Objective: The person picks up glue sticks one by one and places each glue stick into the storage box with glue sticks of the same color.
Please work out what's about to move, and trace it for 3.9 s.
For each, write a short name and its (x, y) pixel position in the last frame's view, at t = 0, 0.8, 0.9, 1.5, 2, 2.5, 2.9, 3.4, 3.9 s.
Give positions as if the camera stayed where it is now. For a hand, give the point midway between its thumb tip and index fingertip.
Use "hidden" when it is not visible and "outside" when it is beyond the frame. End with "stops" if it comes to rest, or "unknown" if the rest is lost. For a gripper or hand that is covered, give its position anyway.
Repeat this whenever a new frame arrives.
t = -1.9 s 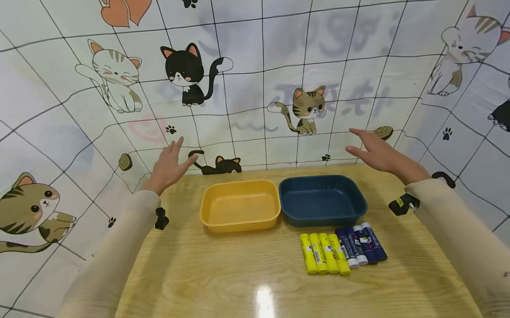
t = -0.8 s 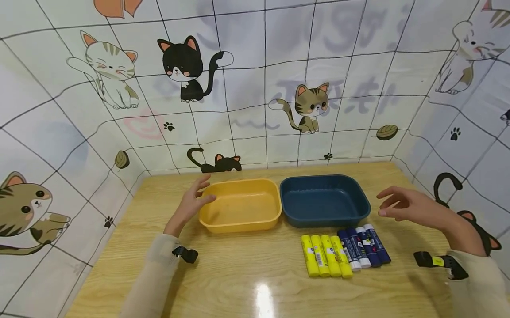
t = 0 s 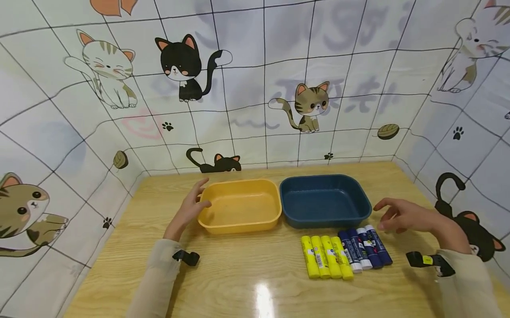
dark blue glue stick: (379, 245) (379, 245) (379, 245) (382, 242) (386, 230) (390, 220) (391, 212) (390, 204) (384, 195)
right hand: (380, 220) (375, 232) (376, 232) (378, 230) (383, 221) (388, 209) (390, 202) (388, 194) (382, 184)

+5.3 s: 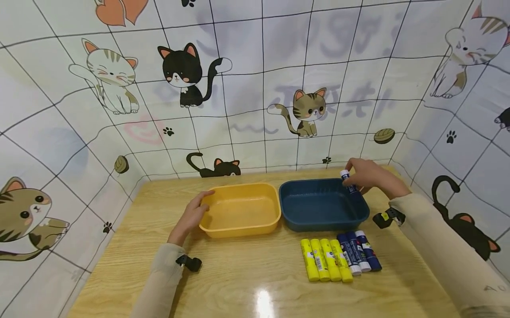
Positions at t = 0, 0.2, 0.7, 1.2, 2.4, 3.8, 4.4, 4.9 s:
dark blue glue stick: (351, 185) (348, 184) (344, 190) (340, 196) (340, 201) (336, 205) stops
right hand: (348, 178) (345, 179) (345, 190) (342, 189) (341, 196) (341, 194) (340, 192) (353, 196)

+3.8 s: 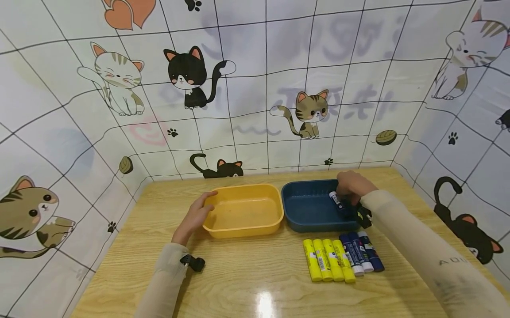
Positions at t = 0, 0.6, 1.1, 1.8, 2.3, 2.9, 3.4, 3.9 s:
dark blue glue stick: (371, 252) (371, 252) (371, 252) (371, 252) (371, 252) (372, 251) (381, 251) (384, 248)
right hand: (344, 194) (343, 193) (355, 197) (372, 227) (375, 236) (374, 238) (379, 236) (381, 240)

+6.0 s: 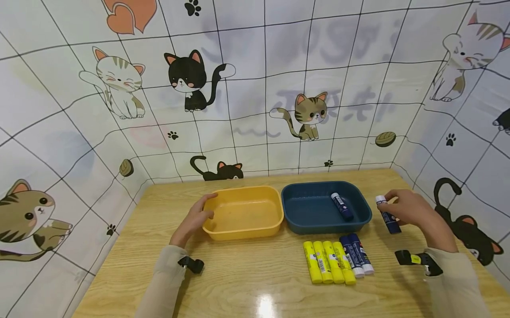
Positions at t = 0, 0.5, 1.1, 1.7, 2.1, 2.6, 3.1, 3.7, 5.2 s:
dark blue glue stick: (388, 215) (382, 207) (365, 193) (346, 188) (336, 193) (333, 198) (336, 203) (339, 204) (338, 206)
right hand: (387, 204) (380, 198) (361, 184) (343, 182) (335, 188) (331, 193) (334, 197) stops

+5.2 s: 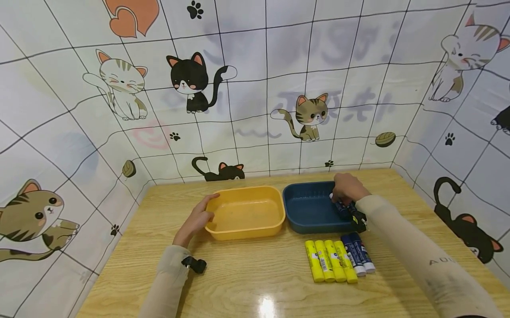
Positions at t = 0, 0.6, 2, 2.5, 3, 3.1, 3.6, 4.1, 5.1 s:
right hand: (337, 198) (340, 196) (348, 193) (354, 209) (358, 220) (358, 223) (359, 231) (368, 247) (376, 250)

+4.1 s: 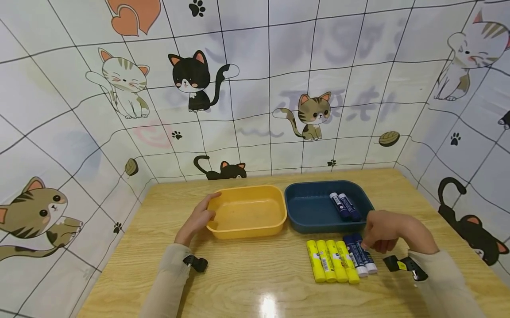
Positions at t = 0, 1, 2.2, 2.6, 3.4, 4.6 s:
dark blue glue stick: (365, 254) (371, 253) (386, 248) (388, 242) (387, 219) (369, 197)
right hand: (370, 247) (378, 251) (384, 244) (386, 236) (389, 215) (369, 192)

